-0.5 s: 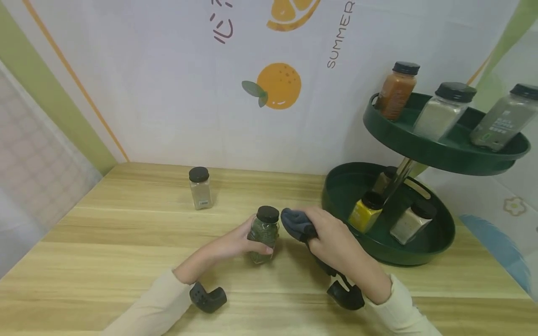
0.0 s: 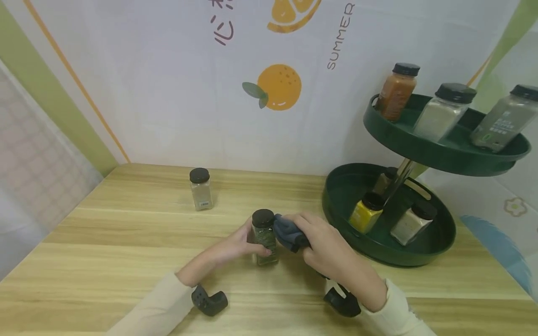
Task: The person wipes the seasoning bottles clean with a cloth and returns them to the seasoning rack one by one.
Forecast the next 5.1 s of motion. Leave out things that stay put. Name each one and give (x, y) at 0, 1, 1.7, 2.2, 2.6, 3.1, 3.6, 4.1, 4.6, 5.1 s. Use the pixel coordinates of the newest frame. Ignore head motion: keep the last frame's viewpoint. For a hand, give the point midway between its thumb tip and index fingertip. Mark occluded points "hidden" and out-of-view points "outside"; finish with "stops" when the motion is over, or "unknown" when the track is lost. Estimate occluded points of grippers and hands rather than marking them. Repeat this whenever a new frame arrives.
dark gray cloth: (290, 233) (292, 237) (286, 239) (283, 244) (284, 241) (280, 246) (293, 241) (278, 248) (290, 244) (278, 249)
right hand: (289, 231) (294, 235) (289, 240) (285, 242) (288, 240) (283, 243) (295, 239) (281, 246) (291, 242) (283, 246)

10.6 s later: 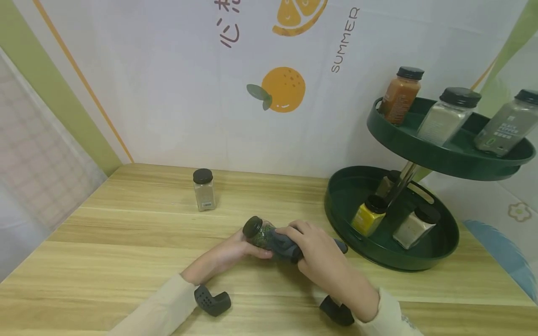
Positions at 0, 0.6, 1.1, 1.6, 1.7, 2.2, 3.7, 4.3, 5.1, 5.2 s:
dark gray cloth: (283, 245) (285, 247) (284, 252) (281, 249) (282, 244) (277, 251) (288, 243) (275, 258) (276, 261) (273, 265)
left hand: (270, 244) (271, 242) (261, 232) (258, 231) (258, 234) (261, 240) stops
right hand: (287, 244) (288, 244) (285, 248) (286, 246) (287, 242) (279, 246) (290, 241) (278, 254) (278, 258) (277, 260)

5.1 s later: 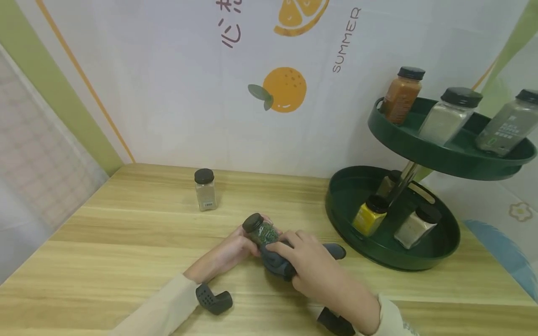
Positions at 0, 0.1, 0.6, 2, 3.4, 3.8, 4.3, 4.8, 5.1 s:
dark gray cloth: (277, 260) (274, 264) (288, 250) (281, 251) (276, 255) (282, 249) (278, 257) (284, 250) (283, 252)
right hand: (280, 258) (278, 260) (292, 249) (285, 247) (280, 250) (287, 247) (282, 253) (288, 248) (286, 249)

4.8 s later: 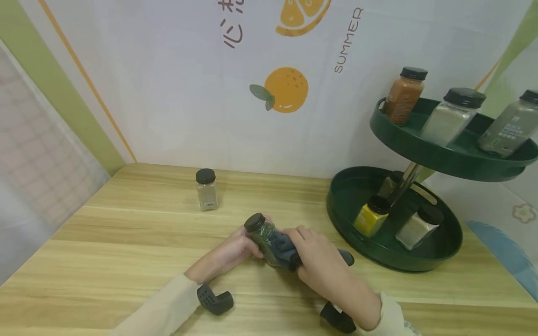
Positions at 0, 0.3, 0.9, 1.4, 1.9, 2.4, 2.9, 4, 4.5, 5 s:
dark gray cloth: (285, 250) (284, 253) (285, 253) (278, 262) (286, 252) (278, 262) (285, 252) (277, 266) (285, 266) (282, 258)
right hand: (289, 248) (287, 250) (289, 250) (282, 256) (289, 250) (281, 258) (287, 249) (282, 262) (287, 261) (285, 257)

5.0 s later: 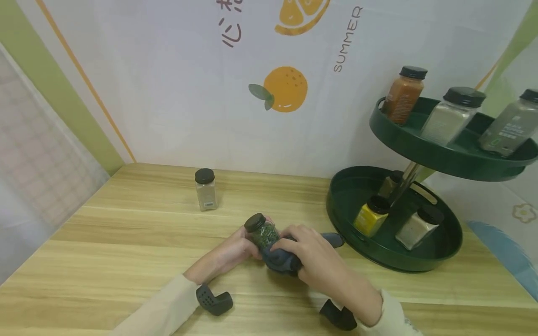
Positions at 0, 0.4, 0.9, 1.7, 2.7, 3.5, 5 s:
green herb seasoning bottle: (265, 235) (266, 239) (263, 236) (270, 235) (251, 212) (249, 215) (258, 224)
dark gray cloth: (282, 259) (286, 266) (282, 246) (286, 259) (278, 239) (284, 232) (299, 219)
left hand: (263, 244) (262, 245) (263, 241) (267, 228) (248, 209) (249, 211) (257, 219)
right hand: (284, 257) (289, 261) (286, 244) (290, 256) (274, 239) (280, 236) (295, 221)

